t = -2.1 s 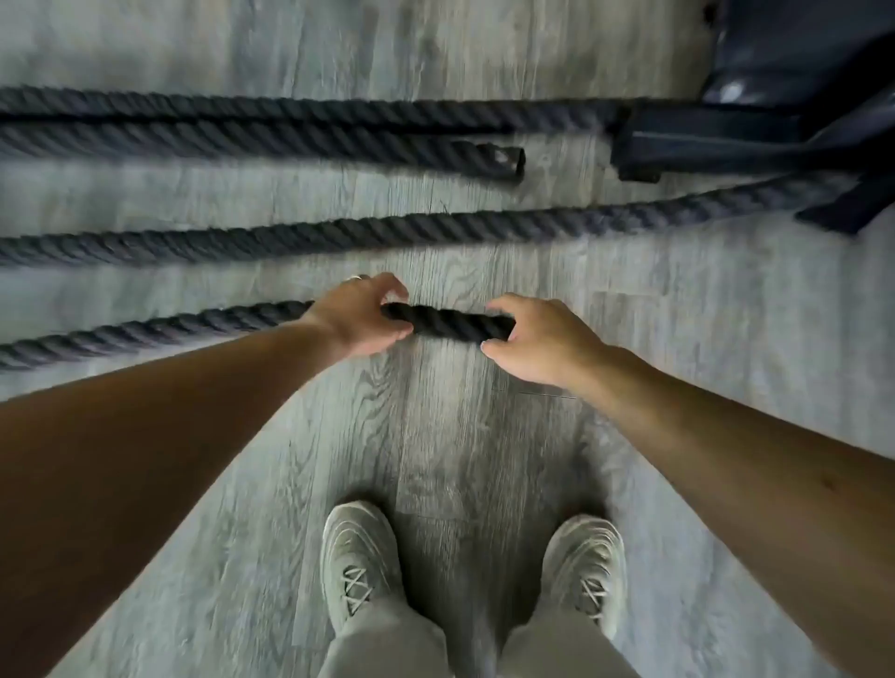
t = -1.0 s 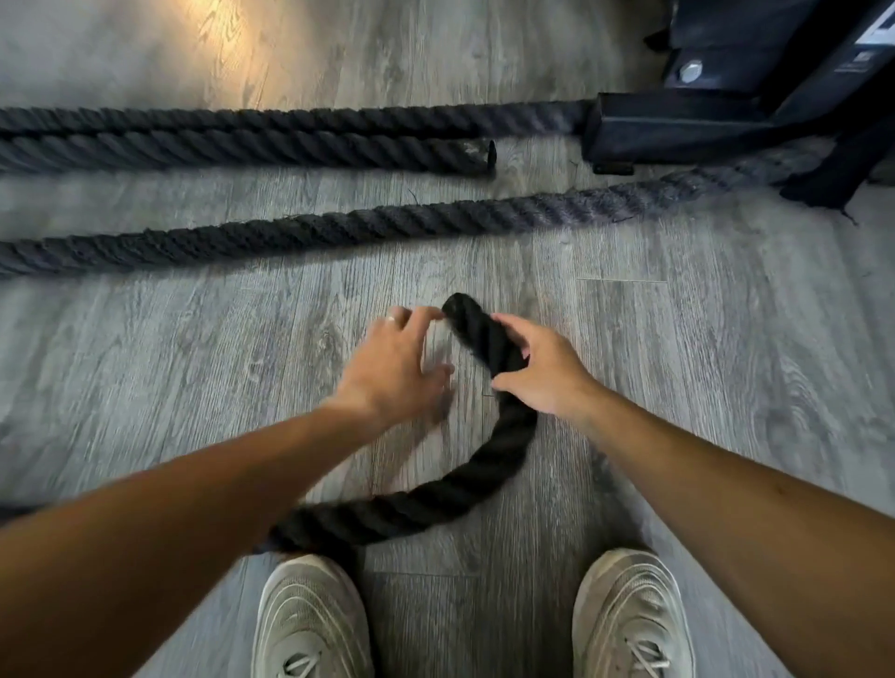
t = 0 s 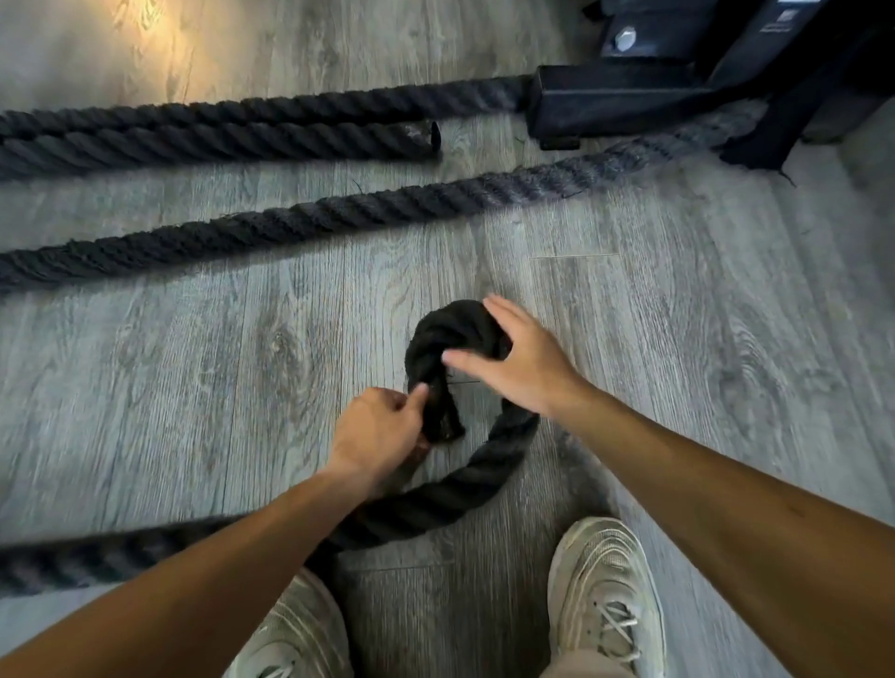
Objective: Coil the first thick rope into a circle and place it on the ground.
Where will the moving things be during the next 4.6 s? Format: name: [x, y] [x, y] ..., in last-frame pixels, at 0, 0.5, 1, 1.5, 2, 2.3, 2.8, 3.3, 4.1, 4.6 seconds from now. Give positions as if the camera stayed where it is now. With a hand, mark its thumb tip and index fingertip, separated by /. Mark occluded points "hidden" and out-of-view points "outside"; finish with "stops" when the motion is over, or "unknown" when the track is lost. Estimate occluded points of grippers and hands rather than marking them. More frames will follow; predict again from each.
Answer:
thick black battle rope: [489, 466] [487, 484] [444, 510] [428, 419] [429, 405] [427, 418] [432, 449] [434, 429] [442, 444] [440, 457]
left hand: [429, 383]/[419, 435] [437, 325]/[409, 321] [470, 333]/[461, 305] [368, 393]/[333, 386] [391, 329]/[352, 302] [385, 351]/[359, 375] [419, 393]/[369, 454] [419, 329]/[411, 273] [446, 340]/[423, 278] [412, 365]/[339, 373]
right hand: [445, 373]/[491, 307] [433, 449]/[503, 312] [417, 456]/[497, 342] [455, 387]/[492, 330] [468, 379]/[510, 349] [462, 358]/[490, 331] [446, 407]/[517, 336] [445, 369]/[470, 264] [464, 364]/[508, 289] [458, 356]/[480, 277]

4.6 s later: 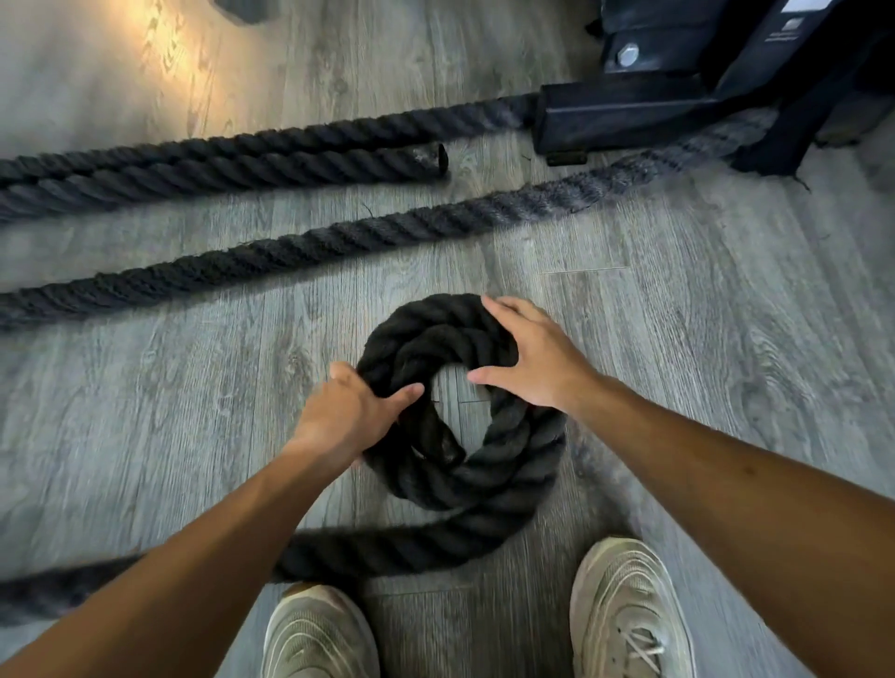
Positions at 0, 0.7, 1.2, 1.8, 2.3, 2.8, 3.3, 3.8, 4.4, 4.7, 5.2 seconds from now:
thick black battle rope: [454, 479] [456, 476] [455, 443] [449, 442] [448, 443] [442, 427] [436, 422] [442, 436] [428, 443] stops
left hand: [424, 387]/[353, 395] [425, 352]/[379, 323] [423, 347]/[392, 298] [363, 383]/[319, 411] [365, 374]/[341, 364] [339, 357]/[303, 378] [331, 350]/[307, 353] [327, 348]/[307, 360] [320, 425]/[296, 449] [303, 332]/[289, 319] [321, 403]/[289, 392]
right hand: [470, 376]/[489, 297] [488, 412]/[539, 322] [490, 378]/[523, 304] [482, 328]/[511, 284] [511, 403]/[586, 374] [491, 316]/[538, 275] [512, 370]/[564, 331] [554, 374]/[595, 360] [521, 304]/[535, 286] [535, 421]/[577, 396] [535, 339]/[555, 314]

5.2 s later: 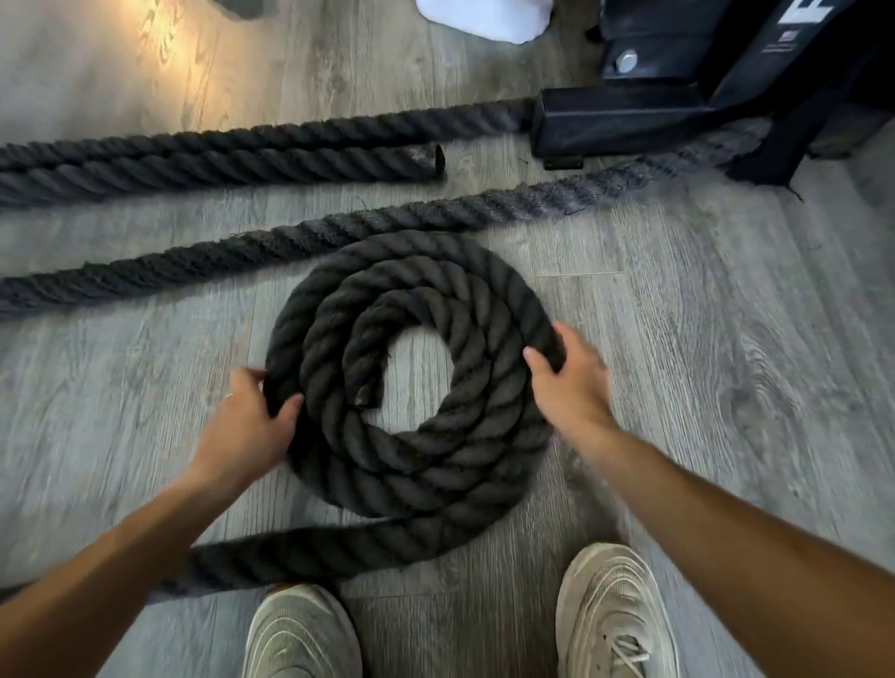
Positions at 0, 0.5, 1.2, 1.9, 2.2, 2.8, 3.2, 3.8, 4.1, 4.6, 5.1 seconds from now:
thick black battle rope: [415, 447] [424, 450] [425, 430] [421, 404] [424, 403] [413, 407] [418, 408] [409, 405] stops
left hand: [309, 402]/[276, 390] [310, 318]/[298, 295] [291, 377]/[252, 366] [306, 421]/[286, 435] [287, 341]/[264, 322] [299, 416]/[267, 416] [286, 318]/[265, 309] [288, 398]/[253, 410] [272, 308]/[244, 294] [292, 435]/[247, 425] [263, 312]/[242, 299]
right hand: [526, 342]/[546, 317] [529, 443]/[578, 417] [548, 324]/[567, 299] [545, 290]/[559, 274] [539, 406]/[586, 377] [545, 311]/[566, 293] [516, 458]/[575, 426] [546, 315]/[563, 310] [521, 446]/[579, 411] [548, 304]/[576, 293] [528, 439]/[587, 411]

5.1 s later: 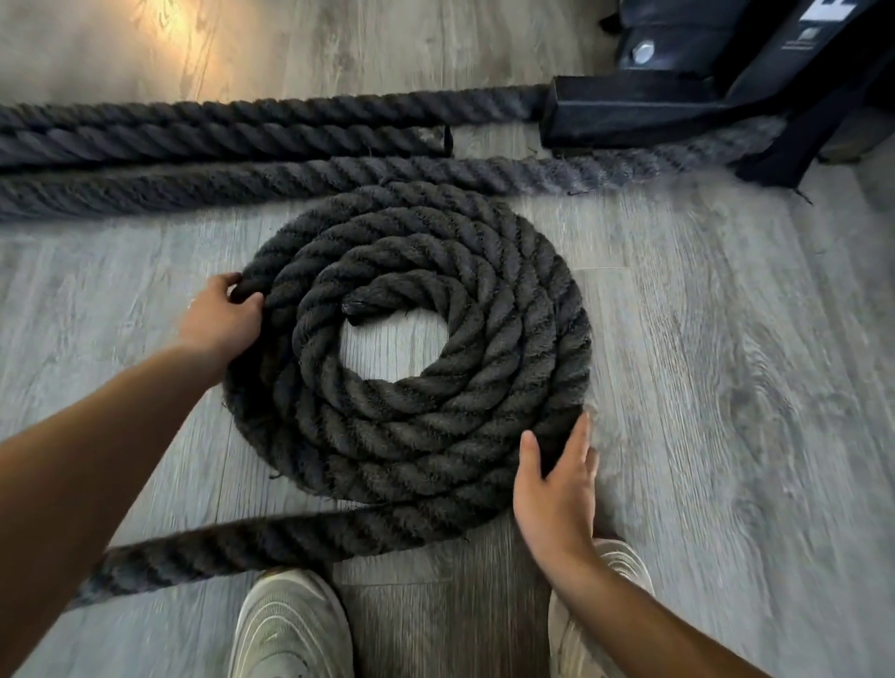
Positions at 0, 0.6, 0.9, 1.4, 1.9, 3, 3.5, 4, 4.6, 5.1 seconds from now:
thick black battle rope: [407, 396] [410, 405] [416, 406] [410, 403] [414, 404] [431, 385] [421, 363] [418, 364] [421, 372] [423, 375]
left hand: [262, 292]/[240, 277] [275, 399]/[241, 391] [270, 299]/[250, 279] [278, 403]/[233, 384] [251, 301]/[231, 271] [261, 312]/[235, 290] [263, 345]/[234, 317] [263, 358]/[231, 338] [264, 308]/[241, 279] [312, 414]/[249, 379]
right hand: [529, 432]/[589, 407] [564, 305]/[590, 291] [539, 434]/[591, 415] [565, 300]/[582, 283] [552, 424]/[599, 410] [595, 384]/[634, 373] [595, 366]/[634, 355] [595, 348]/[625, 315] [572, 426]/[623, 402] [610, 303]/[629, 280]

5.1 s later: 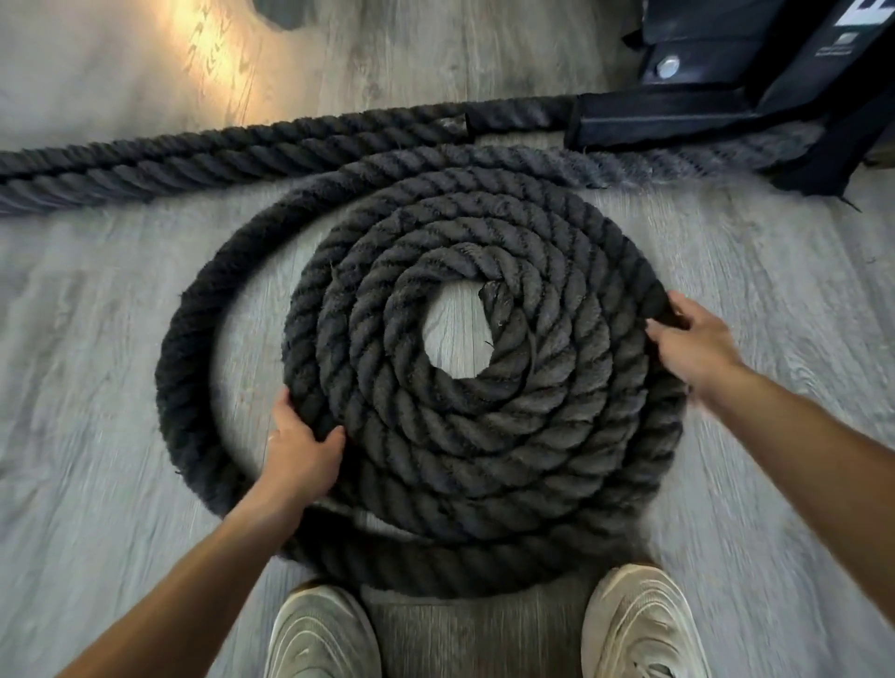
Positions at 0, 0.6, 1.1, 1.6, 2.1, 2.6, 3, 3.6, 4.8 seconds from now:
thick black battle rope: [450, 391] [455, 395] [462, 385] [471, 373] [489, 365] [491, 381] [568, 380] [627, 395] [864, 367]
left hand: [344, 430]/[284, 395] [311, 349]/[294, 311] [368, 422]/[320, 376] [497, 392]/[472, 364] [575, 401]/[549, 354] [530, 390]/[524, 358] [687, 411]/[659, 376] [666, 307]/[638, 243] [891, 493]/[852, 403]
right hand: [641, 318]/[660, 294] [646, 432]/[698, 401] [653, 351]/[687, 325] [637, 379]/[672, 347] [693, 347]/[728, 315] [686, 365]/[718, 331] [817, 317]/[851, 285] [797, 442]/[838, 411] outside

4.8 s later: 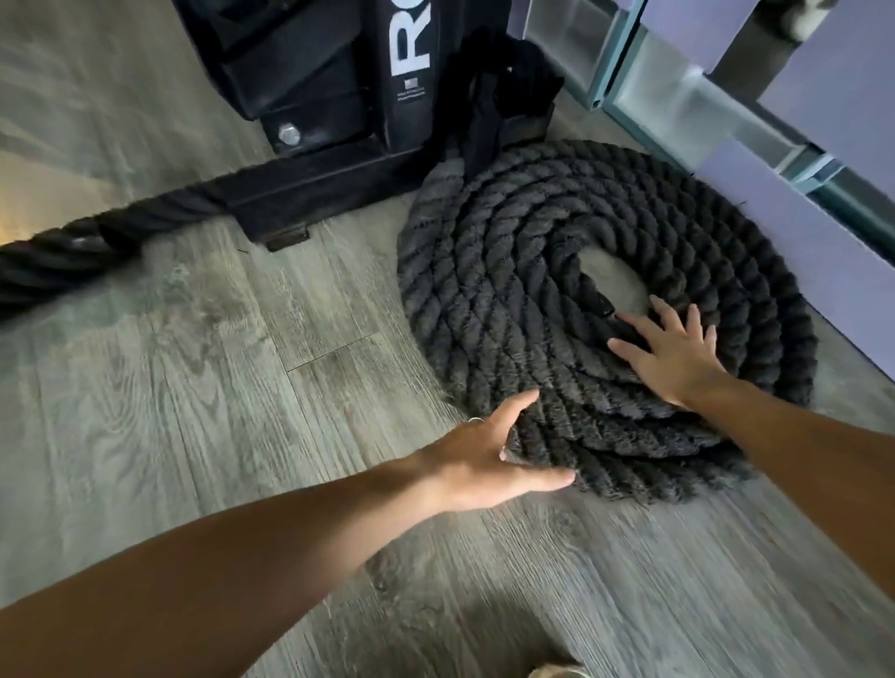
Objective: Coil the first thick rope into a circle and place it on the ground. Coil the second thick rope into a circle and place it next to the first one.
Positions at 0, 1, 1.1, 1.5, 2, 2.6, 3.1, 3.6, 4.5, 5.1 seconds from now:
thick black battle rope: [98, 238] outside outside outside outside outside outside outside outside outside
left hand: [569, 479]/[539, 393] [91, 284]/[54, 270] [108, 297]/[71, 299] [197, 426]/[215, 464] [251, 520]/[261, 471] [234, 562]/[215, 531] [254, 516]/[203, 513] [174, 492]/[146, 502] [226, 495]/[216, 448] [219, 564]/[157, 555]
right hand: [617, 338]/[622, 318] [203, 309]/[182, 281] [203, 312]/[198, 307] [137, 596]/[164, 481] [288, 579]/[264, 496] outside/[280, 571] [223, 664]/[255, 593] [287, 535]/[281, 465] [270, 541]/[321, 441] [274, 551]/[358, 447]

